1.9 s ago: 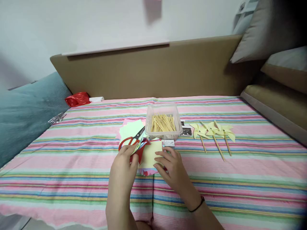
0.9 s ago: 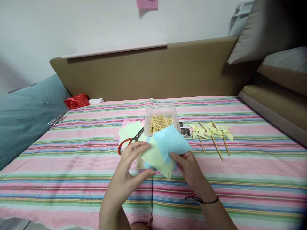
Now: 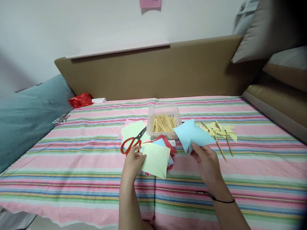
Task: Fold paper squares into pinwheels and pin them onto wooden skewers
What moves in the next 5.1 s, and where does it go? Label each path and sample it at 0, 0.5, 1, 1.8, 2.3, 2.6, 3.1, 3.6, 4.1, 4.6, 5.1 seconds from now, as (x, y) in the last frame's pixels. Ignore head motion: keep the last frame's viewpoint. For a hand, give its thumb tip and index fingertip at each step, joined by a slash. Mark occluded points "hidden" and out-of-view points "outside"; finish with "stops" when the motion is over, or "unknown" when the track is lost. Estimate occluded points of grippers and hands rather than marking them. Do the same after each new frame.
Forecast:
light blue paper square: (192, 135) (196, 134) (191, 139) (210, 135) (170, 142) (171, 143) (182, 140) (191, 139) (191, 139) (189, 136) (178, 154)
pale green paper square: (155, 160) (148, 158) (154, 157) (154, 156) hidden hidden hidden hidden hidden hidden hidden
red paper square: (166, 144) (166, 144) (166, 144) (186, 148) (153, 152) (155, 156) (154, 156) (160, 157) (161, 157) (162, 156) (158, 155)
left hand: (149, 153)/(142, 147) (141, 149)/(136, 147) (145, 150)/(140, 147) (148, 150)/(140, 149) unknown
right hand: (193, 143)/(191, 145) (197, 143)/(195, 145) (192, 148)/(190, 147) (210, 147)/(207, 143) (174, 149)/(172, 150) (174, 152)/(172, 151) (185, 149)/(182, 151) (194, 148)/(191, 150) (193, 148)/(191, 151) (192, 149)/(194, 155) (191, 151)/(182, 145)

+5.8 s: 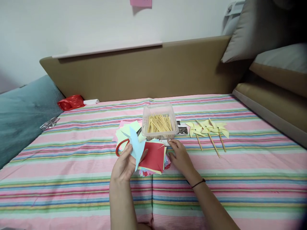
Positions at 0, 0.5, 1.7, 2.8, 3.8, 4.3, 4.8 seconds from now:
light blue paper square: (137, 148) (138, 144) (141, 143) (141, 144) (148, 145) (171, 149) (174, 146)
small white labeled box: (164, 142) (164, 142) (165, 143) (174, 142) (168, 156) (158, 153) (148, 150)
left hand: (134, 144)/(134, 140) (133, 145)/(133, 141) (136, 145)/(136, 140) (135, 144)/(135, 139) (141, 143)/(138, 136) (168, 144)/(160, 139) (175, 145)/(170, 138)
right hand: (172, 151)/(166, 141) (170, 151)/(168, 141) (170, 150)/(170, 140) (175, 148)/(177, 143) (160, 158)/(161, 149) (187, 144)/(182, 144) (186, 146)/(187, 147)

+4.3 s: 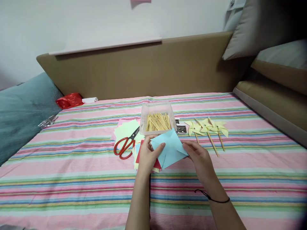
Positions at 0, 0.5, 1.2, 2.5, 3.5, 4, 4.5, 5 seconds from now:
light blue paper square: (168, 148) (172, 145) (170, 146) (172, 147) (171, 148) (171, 151) (173, 162) (173, 160)
small white labeled box: (155, 152) (146, 149) stops
left hand: (165, 143)/(158, 138) (172, 144)/(167, 137) (171, 144)/(166, 139) (173, 144)/(169, 138) (172, 144)/(163, 138) (160, 136)/(160, 135) (161, 139)/(160, 136) (172, 152)/(166, 140)
right hand: (185, 143)/(180, 143) (184, 145)/(185, 146) (183, 148)/(180, 146) (176, 146)/(183, 139) (175, 146)/(181, 140) (176, 149)/(181, 140) (175, 158)/(176, 144) (175, 155)/(176, 142)

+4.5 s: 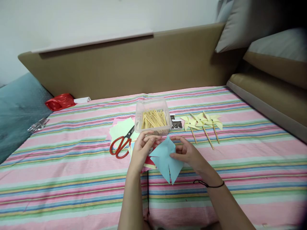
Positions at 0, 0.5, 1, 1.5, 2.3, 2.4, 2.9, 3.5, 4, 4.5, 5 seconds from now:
light blue paper square: (168, 158) (168, 156) (167, 155) (168, 156) (168, 156) (168, 156) (168, 156) (174, 144) stops
left hand: (155, 136)/(154, 133) (167, 149)/(161, 137) (167, 148)/(160, 138) (167, 151)/(162, 141) (167, 151)/(162, 141) (167, 151)/(162, 141) (167, 151)/(162, 140) (160, 140)/(155, 137) (162, 141)/(156, 134) (169, 142)/(163, 137) (173, 144)/(161, 137)
right hand: (170, 154)/(171, 140) (170, 151)/(172, 139) (169, 151)/(172, 138) (169, 151)/(171, 139) (169, 152)/(171, 139) (169, 152)/(171, 139) (168, 152)/(171, 140) (178, 140)/(184, 133) stops

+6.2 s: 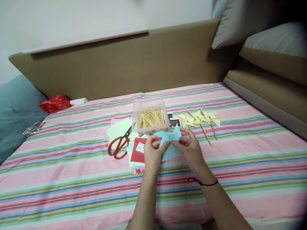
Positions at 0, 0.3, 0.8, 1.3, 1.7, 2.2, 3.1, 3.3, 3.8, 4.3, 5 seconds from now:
light blue paper square: (170, 142) (170, 142) (170, 142) (169, 142) (170, 142) (171, 142) (171, 142) (171, 142) (172, 146) (171, 146) (158, 135)
left hand: (172, 141)/(160, 140) (171, 140)/(160, 140) (171, 141)/(160, 140) (169, 141)/(157, 141) (170, 141)/(157, 140) (171, 141)/(159, 138) (171, 140)/(155, 136) (170, 139)/(157, 134) (172, 145)/(160, 134) (171, 145)/(159, 135) (155, 135)/(142, 134)
right hand: (172, 140)/(179, 131) (172, 140)/(179, 131) (171, 140)/(179, 131) (170, 141)/(177, 131) (171, 141)/(179, 130) (172, 141)/(180, 130) (173, 141)/(179, 130) (174, 141)/(179, 130) (173, 144)/(177, 133) (172, 145)/(177, 133) (176, 145)/(171, 143)

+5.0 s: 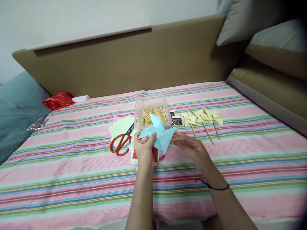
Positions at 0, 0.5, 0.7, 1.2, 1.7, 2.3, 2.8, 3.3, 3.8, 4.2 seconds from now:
light blue paper square: (160, 133) (164, 133) (168, 134) (171, 134) (172, 135) (172, 135) (172, 139) (174, 143) stops
left hand: (157, 132)/(144, 132) (162, 133)/(149, 132) (166, 135)/(151, 134) (171, 136)/(156, 135) (173, 137)/(157, 135) (173, 137)/(157, 134) (169, 139)/(154, 134) (175, 144)/(160, 135) (174, 143)/(161, 133) (175, 143)/(162, 131)
right hand: (178, 142)/(174, 141) (171, 146)/(170, 145) (173, 142)/(173, 143) (174, 139)/(176, 141) (175, 138)/(177, 142) (174, 138)/(176, 141) (184, 135)/(185, 129) (177, 144)/(181, 128) (177, 143)/(184, 127) (176, 142)/(184, 127)

